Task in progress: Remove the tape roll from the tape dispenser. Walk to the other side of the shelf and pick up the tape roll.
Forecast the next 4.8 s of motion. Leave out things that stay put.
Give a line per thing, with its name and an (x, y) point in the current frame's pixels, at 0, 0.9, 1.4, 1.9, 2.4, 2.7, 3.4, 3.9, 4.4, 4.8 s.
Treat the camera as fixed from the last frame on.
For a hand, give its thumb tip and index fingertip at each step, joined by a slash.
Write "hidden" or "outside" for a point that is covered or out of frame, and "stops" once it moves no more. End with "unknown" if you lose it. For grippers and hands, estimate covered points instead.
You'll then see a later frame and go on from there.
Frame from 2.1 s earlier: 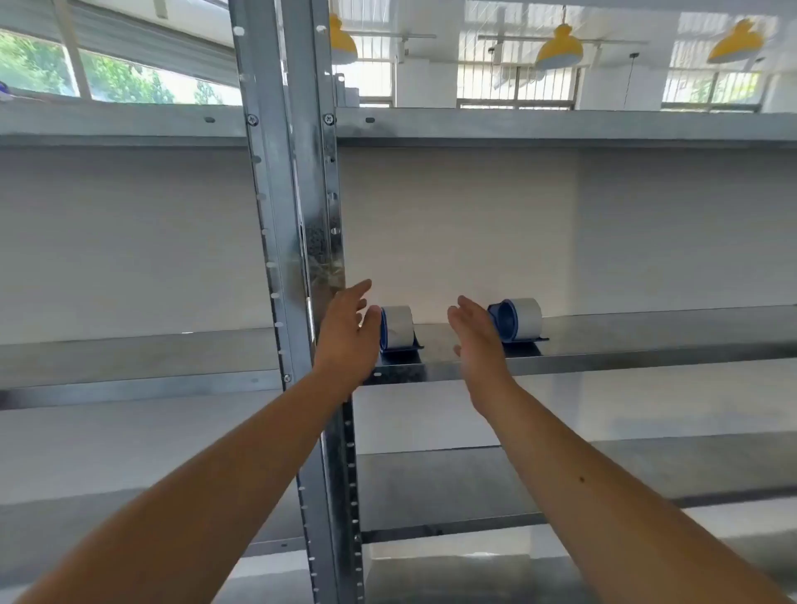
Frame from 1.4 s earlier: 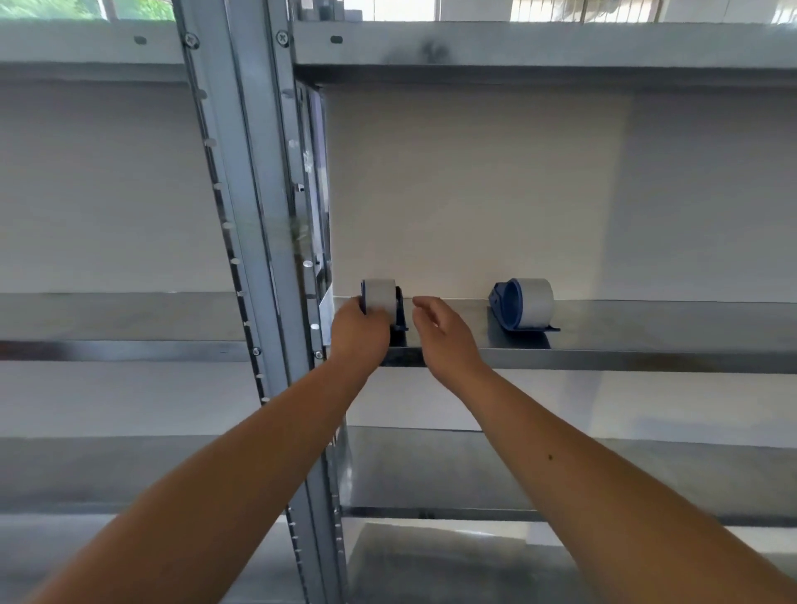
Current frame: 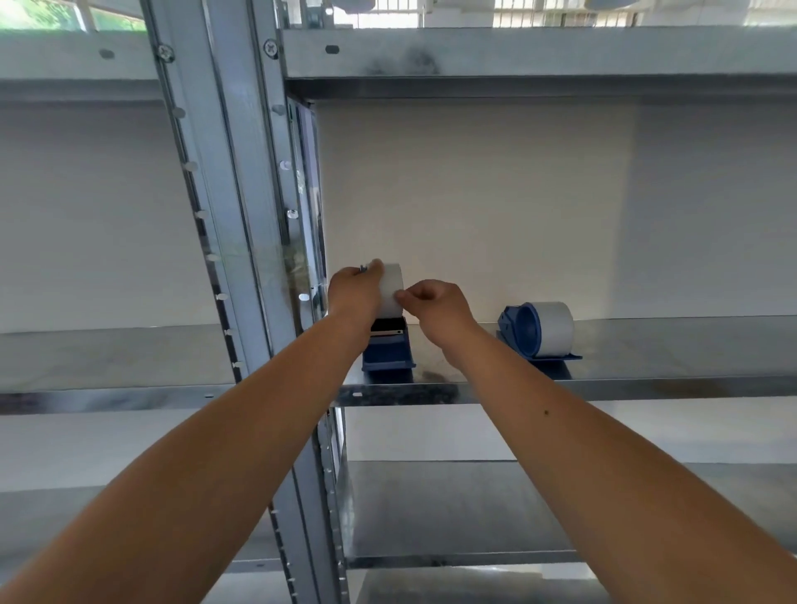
blue tape dispenser: (386, 339) (390, 342) (391, 340) (371, 298) (371, 298) hidden hidden hidden hidden hidden
white tape roll: (389, 290) (443, 339) (444, 341) (459, 343) (459, 343) hidden hidden hidden hidden hidden
left hand: (374, 260)/(380, 281) (369, 267)/(381, 287) (371, 266)/(383, 292) (452, 272)/(439, 230) (793, 351)/(787, 304) outside unknown
right hand: (399, 292)/(400, 304) (457, 342)/(449, 340) (448, 336)/(444, 320) (497, 283)/(503, 259) outside unknown

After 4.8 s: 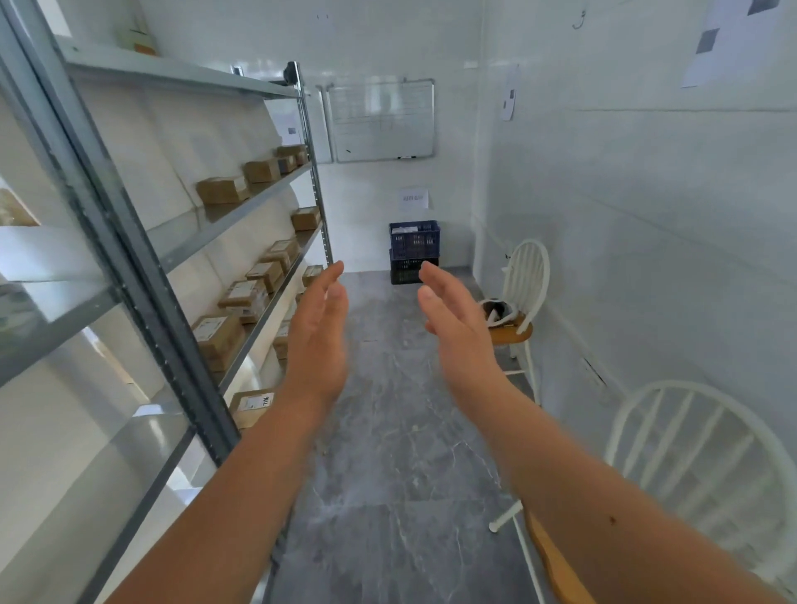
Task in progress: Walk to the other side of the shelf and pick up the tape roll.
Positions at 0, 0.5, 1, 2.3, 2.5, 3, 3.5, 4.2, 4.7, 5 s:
left hand: (336, 280)/(343, 258) (232, 265)/(232, 250) (75, 277)/(62, 266) outside outside outside outside unknown
right hand: (423, 288)/(425, 259) (320, 244)/(308, 237) (154, 251)/(140, 242) outside outside outside outside unknown

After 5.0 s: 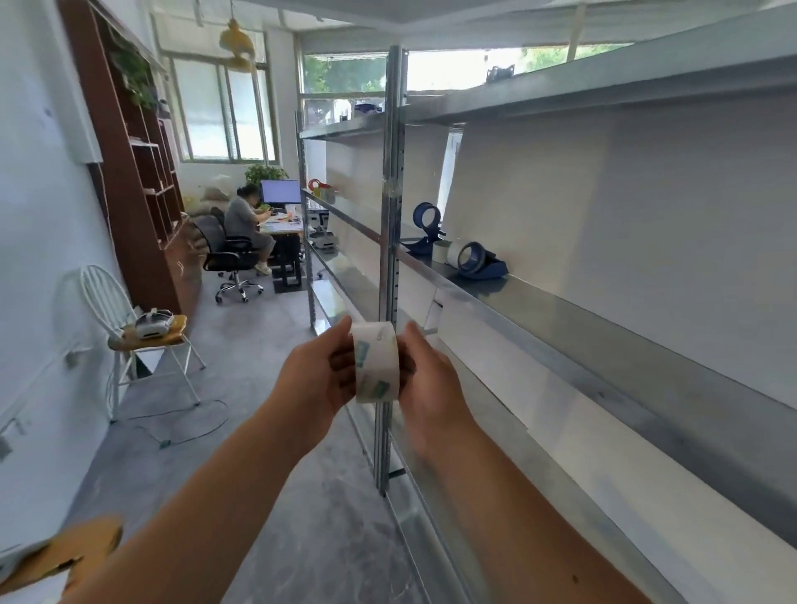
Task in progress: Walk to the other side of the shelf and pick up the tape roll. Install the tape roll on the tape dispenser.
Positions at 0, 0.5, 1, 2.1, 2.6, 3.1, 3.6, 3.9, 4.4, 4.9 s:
blue tape dispenser: (425, 232) (425, 232) (425, 232) (425, 232) (425, 232) (428, 240) (420, 244) (418, 236) (420, 186) (424, 192)
clear tape roll with green print: (375, 361) (348, 288) (296, 260) (367, 230) (391, 218) (406, 207) (411, 211) (403, 202) (383, 191) (385, 200)
left hand: (351, 321)/(372, 344) (328, 258)/(343, 275) (272, 236)/(289, 251) (365, 217)/(375, 232) (401, 216)/(407, 210) (424, 198)/(420, 207) (419, 201)/(420, 207) (409, 188)/(419, 205) (397, 192)/(395, 194) (390, 211)/(396, 210)
right hand: (408, 325)/(377, 343) (372, 258)/(347, 276) (313, 237)/(294, 250) (372, 227)/(377, 233) (413, 223)/(407, 218) (425, 206)/(419, 209) (421, 211)/(426, 209) (407, 213)/(419, 204) (396, 202)/(398, 198) (394, 199)/(416, 192)

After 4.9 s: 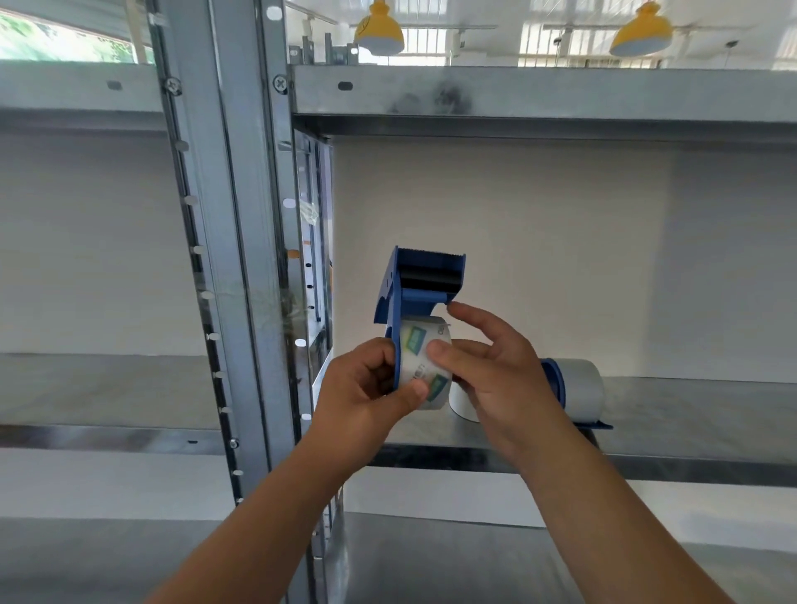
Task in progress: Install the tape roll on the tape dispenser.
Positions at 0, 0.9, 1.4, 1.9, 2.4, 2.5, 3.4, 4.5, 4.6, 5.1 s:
blue tape dispenser: (415, 294) (403, 299) (409, 306) (420, 333) (422, 342) (419, 343) (407, 311) (408, 390) (406, 393) (400, 387)
clear tape roll with green print: (423, 361) (407, 362) (408, 370) (426, 381) (431, 404) (427, 402) (392, 348) (395, 371) (394, 374) (386, 368)
left hand: (428, 382)/(421, 369) (431, 381)/(419, 370) (432, 376)/(422, 367) (438, 413)/(418, 398) (420, 420)/(434, 398) (415, 418)/(432, 397) (365, 343)/(395, 314) (383, 347)/(396, 353) (384, 343)/(395, 357) (373, 335)/(381, 350)
right hand: (428, 346)/(444, 303) (418, 343)/(413, 324) (430, 315)/(425, 313) (445, 264)/(435, 272) (459, 266)/(458, 268) (456, 273)/(455, 262) (437, 324)/(424, 322) (414, 385)/(398, 379) (411, 394)/(396, 384) (398, 376)/(395, 377)

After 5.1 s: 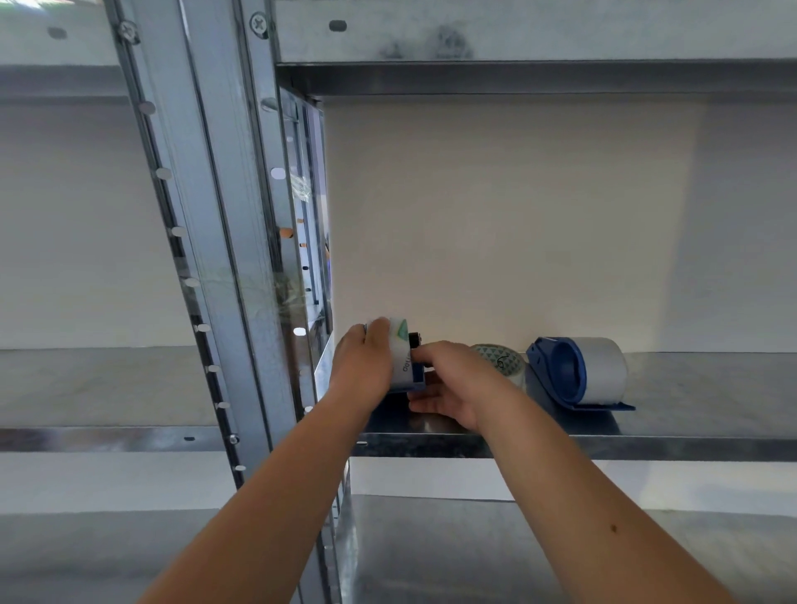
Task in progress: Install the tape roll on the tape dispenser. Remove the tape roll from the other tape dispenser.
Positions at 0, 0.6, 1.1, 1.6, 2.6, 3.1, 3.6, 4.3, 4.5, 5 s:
blue tape dispenser: (406, 371) (412, 380) (412, 385) (414, 387) (403, 373) stops
blue tape dispenser: (564, 374) (564, 374) (564, 374) (564, 374) (564, 374) (589, 385) (568, 354) stops
white tape roll: (599, 370) (599, 370) (599, 370) (599, 370) (599, 370) (597, 368) (582, 297) (617, 310) (650, 306) (634, 365)
left hand: (376, 318)/(385, 334) (389, 329)/(394, 350) (392, 329)/(385, 341) (394, 340)/(366, 325) (567, 374)/(554, 362) (589, 362)/(593, 384) (580, 257)/(565, 277) (567, 272)/(570, 298) (592, 276)/(563, 294) (581, 276)/(558, 307)
right hand: (406, 361)/(402, 362) (430, 368)/(424, 365) (432, 353)/(426, 362) (433, 359)/(430, 362) (632, 375)/(630, 368) (623, 379)/(626, 349) (596, 394)/(596, 366) (618, 311)/(615, 316) (651, 310)/(642, 318) (646, 369)/(628, 344)

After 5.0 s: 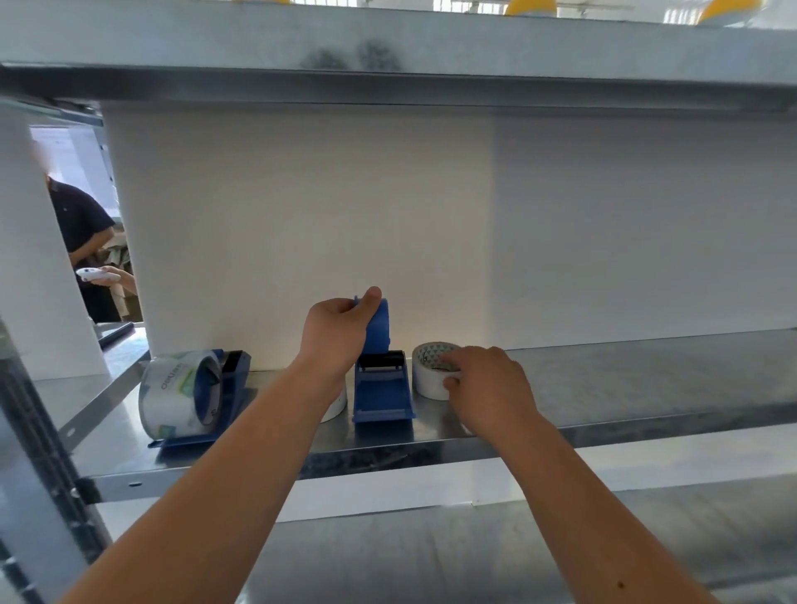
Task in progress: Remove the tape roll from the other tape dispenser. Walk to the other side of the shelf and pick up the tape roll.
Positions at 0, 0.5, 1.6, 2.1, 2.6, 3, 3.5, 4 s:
white tape roll: (436, 370) (433, 369) hidden (456, 391) hidden hidden hidden hidden
left hand: (377, 285)/(363, 317) (376, 289)/(366, 323) (468, 316)/(459, 293) (749, 406)/(725, 366) outside unknown
right hand: (452, 372)/(444, 349) (438, 360)/(437, 343) (531, 332)/(559, 300) outside unknown

